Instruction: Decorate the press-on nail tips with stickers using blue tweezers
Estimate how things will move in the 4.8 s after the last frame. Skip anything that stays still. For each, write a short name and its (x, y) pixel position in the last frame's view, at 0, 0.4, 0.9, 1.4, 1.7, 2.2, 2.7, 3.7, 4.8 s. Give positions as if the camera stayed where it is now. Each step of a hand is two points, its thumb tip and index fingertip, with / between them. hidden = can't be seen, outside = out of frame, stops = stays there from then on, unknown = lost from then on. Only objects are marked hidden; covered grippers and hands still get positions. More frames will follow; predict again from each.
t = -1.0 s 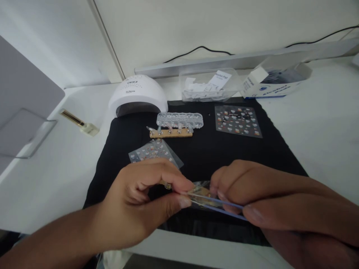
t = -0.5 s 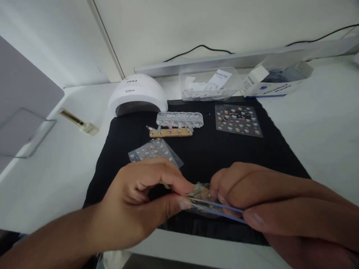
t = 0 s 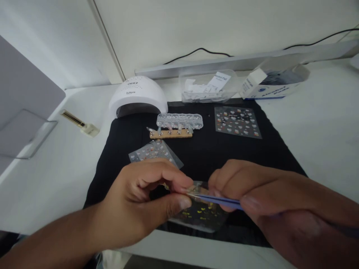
blue tweezers: (247, 205) (269, 193) (289, 188) hidden outside (288, 200) (285, 203) (276, 197) (280, 197)
clear sheet of gold stickers: (196, 209) (197, 224) (184, 205) (151, 147) (159, 153) stops
gold heart sticker: hidden (187, 190) (202, 188) (242, 208) (243, 207) (218, 200) (219, 199) (216, 196) hidden
left hand: (190, 201)/(197, 193) (189, 203)/(204, 189) (180, 189)/(184, 178) (147, 125)/(141, 123) (169, 159)/(169, 137) (216, 221)/(212, 190) (217, 203)/(212, 200) (190, 196)/(192, 178) (200, 209)/(211, 202)
right hand: (296, 220)/(247, 210) (277, 181)/(247, 189) (310, 165)/(282, 185) unknown

